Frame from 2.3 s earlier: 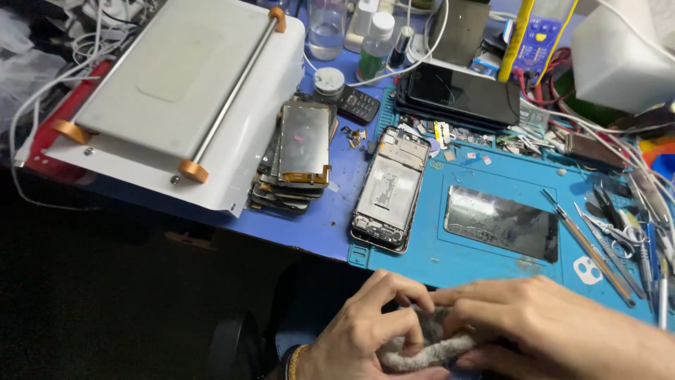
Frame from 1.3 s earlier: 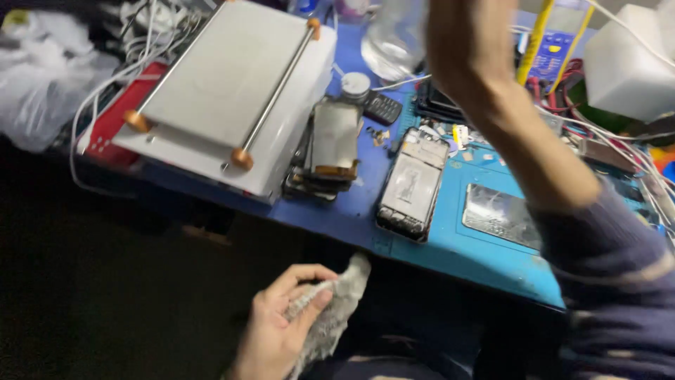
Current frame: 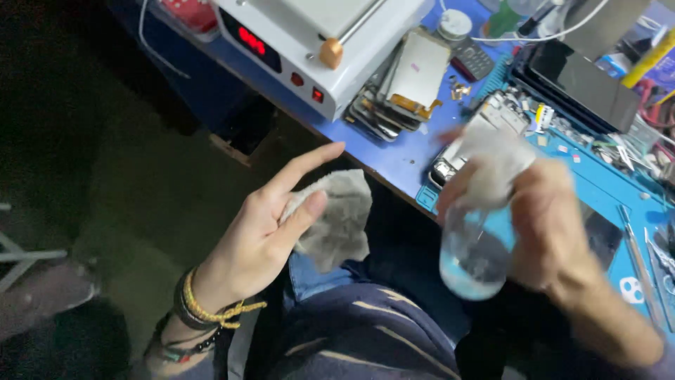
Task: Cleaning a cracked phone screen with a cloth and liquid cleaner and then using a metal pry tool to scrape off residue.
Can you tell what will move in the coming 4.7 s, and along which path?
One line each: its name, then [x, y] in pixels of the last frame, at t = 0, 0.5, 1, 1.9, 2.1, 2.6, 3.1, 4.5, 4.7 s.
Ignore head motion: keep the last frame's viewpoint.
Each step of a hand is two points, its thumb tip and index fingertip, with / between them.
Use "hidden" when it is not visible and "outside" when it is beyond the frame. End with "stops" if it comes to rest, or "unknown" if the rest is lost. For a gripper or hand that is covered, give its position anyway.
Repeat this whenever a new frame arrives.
grey cleaning cloth: [335, 220] [360, 230] [374, 229] [557, 252] [585, 258] [606, 284] [621, 306] [556, 225] [570, 225]
left hand: [328, 198]/[342, 150] [377, 224]/[388, 190] [385, 232]/[395, 193] [629, 211]/[627, 161] [614, 234]/[609, 207] [585, 274]/[595, 272] [581, 313]/[583, 300] [536, 235]/[546, 216] [538, 235]/[548, 218]

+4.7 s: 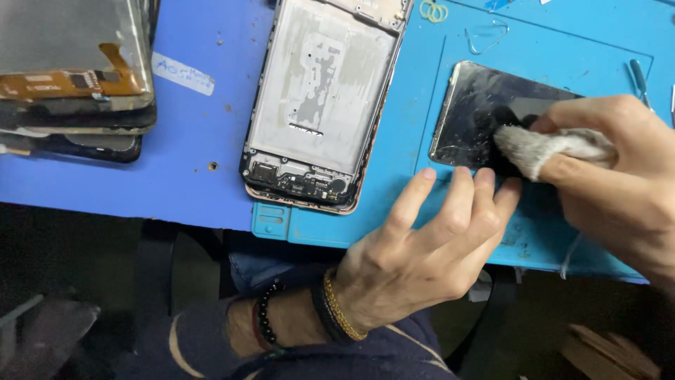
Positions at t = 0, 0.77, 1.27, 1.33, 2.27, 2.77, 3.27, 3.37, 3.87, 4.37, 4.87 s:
grey cleaning cloth: [548, 149] [555, 140] [557, 138] [544, 133] [507, 126] [515, 127] [528, 127] [557, 130] [552, 136] [533, 158] [515, 157]
left hand: [479, 221]/[499, 178] [479, 221]/[503, 180] [484, 219]/[506, 181] [485, 218]/[507, 181] [477, 226]/[502, 187] [479, 228]/[502, 191] [483, 228]/[511, 188] [484, 229]/[515, 190] [509, 229]/[531, 189] [509, 235]/[526, 198] [510, 235]/[523, 203]
right hand: [540, 159]/[509, 150] [548, 156]/[519, 146] [548, 152]/[529, 148] [546, 151]/[523, 143] [547, 155]/[517, 142] [553, 156]/[522, 143] [565, 156]/[532, 144] [569, 154]/[538, 141] [575, 172]/[541, 138] [563, 196]/[524, 158] [563, 204]/[526, 158]

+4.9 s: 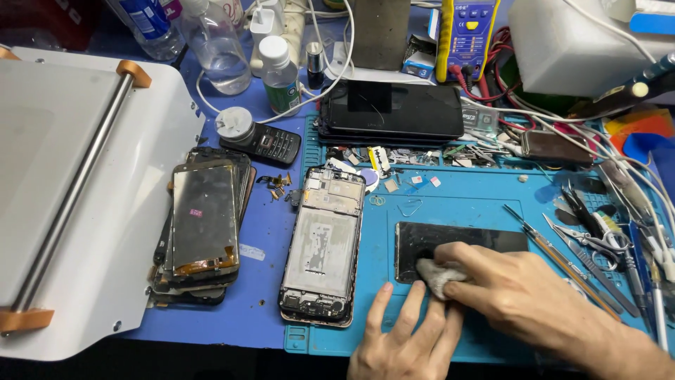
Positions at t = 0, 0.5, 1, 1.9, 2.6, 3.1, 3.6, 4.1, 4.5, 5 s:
grey cleaning cloth: [440, 275] [435, 267] [465, 272] [431, 275] [475, 283] [465, 283] [454, 283] [433, 277] [454, 272] [470, 279]
left hand: [449, 326]/[450, 303] [448, 321]/[451, 295] [438, 326]/[444, 297] [444, 320]/[447, 300] [428, 328]/[435, 302] [429, 329]/[433, 306] [431, 334]/[433, 310] [428, 334]/[434, 311] [433, 328]/[439, 300] [431, 325]/[439, 294]
right hand: [479, 301]/[445, 275] [480, 297]/[452, 275] [494, 293]/[461, 278] [471, 292]/[446, 276] [492, 294]/[465, 287] [484, 291]/[459, 286] [478, 293]/[455, 288] [468, 292]/[443, 282] [477, 295]/[446, 277] [497, 302]/[464, 282]

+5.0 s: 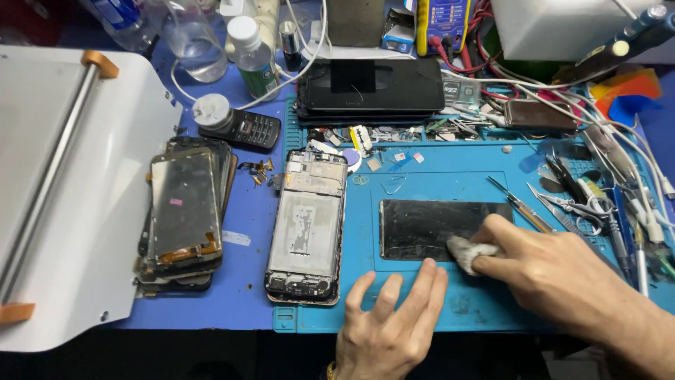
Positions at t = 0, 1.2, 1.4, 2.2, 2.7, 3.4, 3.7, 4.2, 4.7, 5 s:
grey cleaning cloth: [470, 252] [475, 240] [485, 241] [480, 252] [462, 258] [474, 259] [469, 258] [454, 252] [450, 255] [436, 258]
right hand: [499, 275]/[464, 256] [494, 254]/[468, 243] [495, 256]/[475, 246] [489, 267]/[468, 257] [491, 276]/[471, 263] [509, 282]/[478, 265] [504, 282]/[473, 260] [488, 272]/[461, 257] [472, 272]/[451, 257] [468, 272]/[446, 259]

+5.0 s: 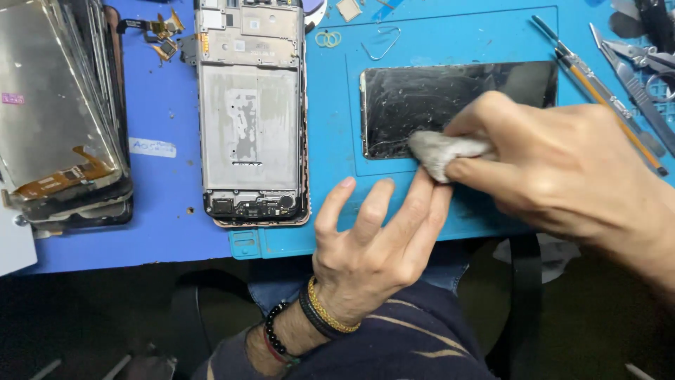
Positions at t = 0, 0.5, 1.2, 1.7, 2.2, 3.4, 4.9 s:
grey cleaning cloth: [445, 152] [415, 157] [429, 155] [410, 162] [400, 165] [521, 166] hidden
left hand: [424, 204]/[438, 182] [420, 217]/[427, 194] [412, 221]/[425, 204] [414, 224]/[424, 207] [416, 222]/[426, 204] [419, 216]/[449, 198] [451, 255]/[469, 228]
right hand: [490, 169]/[460, 153] [451, 181]/[431, 165] [452, 175]/[427, 164] [447, 183]/[423, 168] [438, 180]/[419, 166] [526, 191]/[504, 174] outside

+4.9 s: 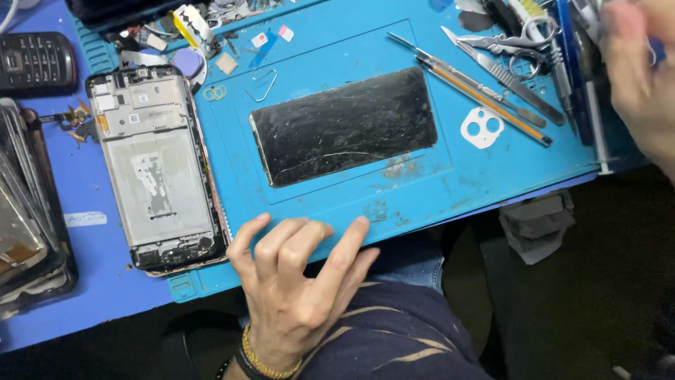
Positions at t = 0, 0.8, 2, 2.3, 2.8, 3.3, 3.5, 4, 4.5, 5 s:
thin metal pry tool: [467, 79] [480, 74] [515, 73] [521, 94] [511, 96] [508, 96] [515, 97] [506, 96] [498, 90] [509, 91]
left hand: [363, 253]/[363, 226] [391, 227]/[378, 199] [363, 219]/[364, 170] [366, 212]/[365, 165] [369, 206]/[363, 163] [367, 204]/[363, 161] [366, 204]/[362, 165] [367, 209]/[363, 164] [373, 216]/[368, 169] [374, 226]/[363, 183]
right hand: [622, 37]/[622, 35] [497, 92]/[504, 76] [443, 101]/[467, 86] [433, 102]/[444, 109] [431, 113]/[447, 116] [421, 110]/[445, 115] [425, 109]/[444, 114] [421, 113]/[439, 115] [424, 114]/[441, 112] [419, 129]/[436, 120]

